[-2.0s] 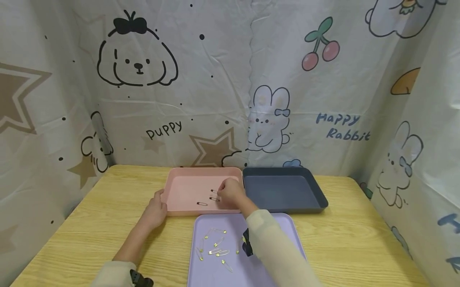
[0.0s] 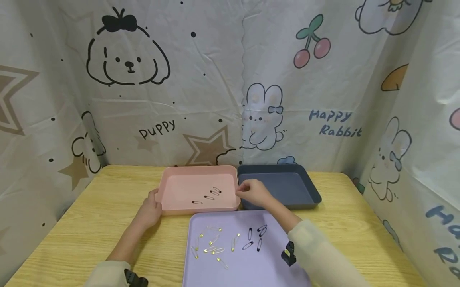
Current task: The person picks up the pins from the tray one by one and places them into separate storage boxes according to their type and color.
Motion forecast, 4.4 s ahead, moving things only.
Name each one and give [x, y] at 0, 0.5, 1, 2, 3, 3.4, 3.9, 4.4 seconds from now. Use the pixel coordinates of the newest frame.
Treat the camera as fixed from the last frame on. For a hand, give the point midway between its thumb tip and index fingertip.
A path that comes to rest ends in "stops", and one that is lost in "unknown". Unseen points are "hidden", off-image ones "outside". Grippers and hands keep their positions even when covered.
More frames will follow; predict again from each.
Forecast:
black safety pin: [259, 244] [259, 244] [259, 244] [258, 243] [253, 225] [249, 213] [242, 199] [232, 192]
right hand: [236, 192] [253, 206] [261, 227] [260, 239] [256, 223] [252, 213] [245, 200] [236, 192]

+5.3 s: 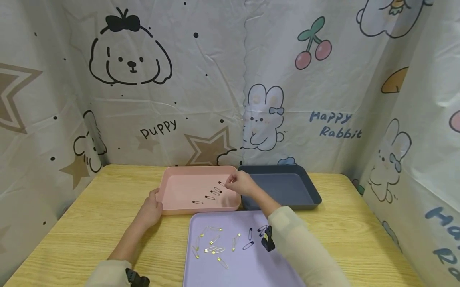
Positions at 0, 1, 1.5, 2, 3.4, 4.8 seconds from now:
black safety pin: [223, 184] [209, 187] [207, 196] [209, 202] stops
right hand: [227, 185] [213, 189] [212, 197] [213, 201] [222, 196] [247, 206]

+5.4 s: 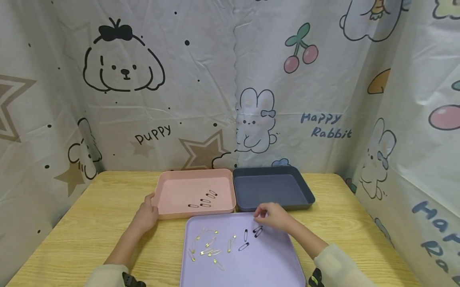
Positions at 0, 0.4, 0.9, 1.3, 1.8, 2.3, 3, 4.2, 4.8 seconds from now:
black safety pin: [257, 229] [257, 229] [257, 229] [257, 230] [256, 230] [257, 230] [257, 222] [243, 197] [230, 188]
right hand: [254, 216] [261, 222] [260, 224] [260, 228] [257, 230] [261, 227] [262, 222] [248, 198] [235, 190]

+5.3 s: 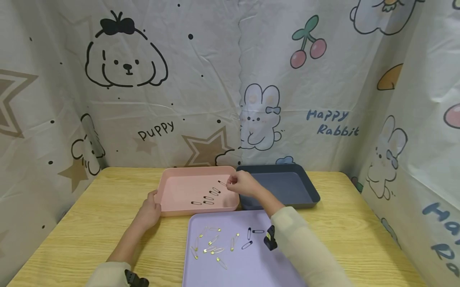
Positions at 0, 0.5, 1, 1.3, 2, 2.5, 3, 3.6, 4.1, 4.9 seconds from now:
black safety pin: [223, 183] [211, 182] [203, 179] [198, 179] [197, 185] [194, 198] stops
right hand: [229, 186] [217, 183] [210, 181] [206, 181] [204, 187] [204, 188] [209, 187] [215, 187] [226, 189] [241, 199]

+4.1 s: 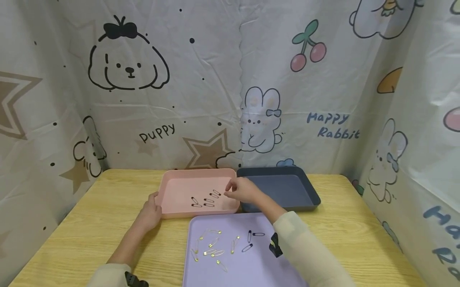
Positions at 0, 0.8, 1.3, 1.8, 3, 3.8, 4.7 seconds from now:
black safety pin: [259, 234] [259, 234] [259, 234] [259, 234] [258, 235] [258, 229] [244, 203]
right hand: [226, 192] [241, 201] [251, 210] [261, 221] [262, 233] [262, 228] [249, 204]

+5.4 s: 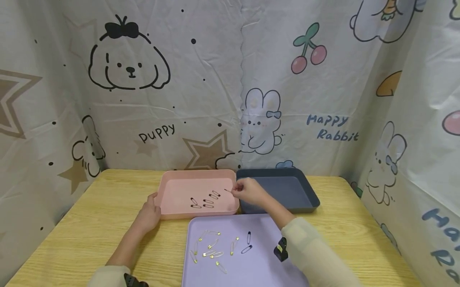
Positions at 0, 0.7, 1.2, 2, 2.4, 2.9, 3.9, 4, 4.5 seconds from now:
black safety pin: [229, 191] [210, 185] [207, 185] [200, 190] [198, 192] [199, 197] stops
right hand: [233, 193] [215, 187] [212, 187] [204, 192] [203, 193] [204, 187] [222, 193] [225, 195] [233, 202]

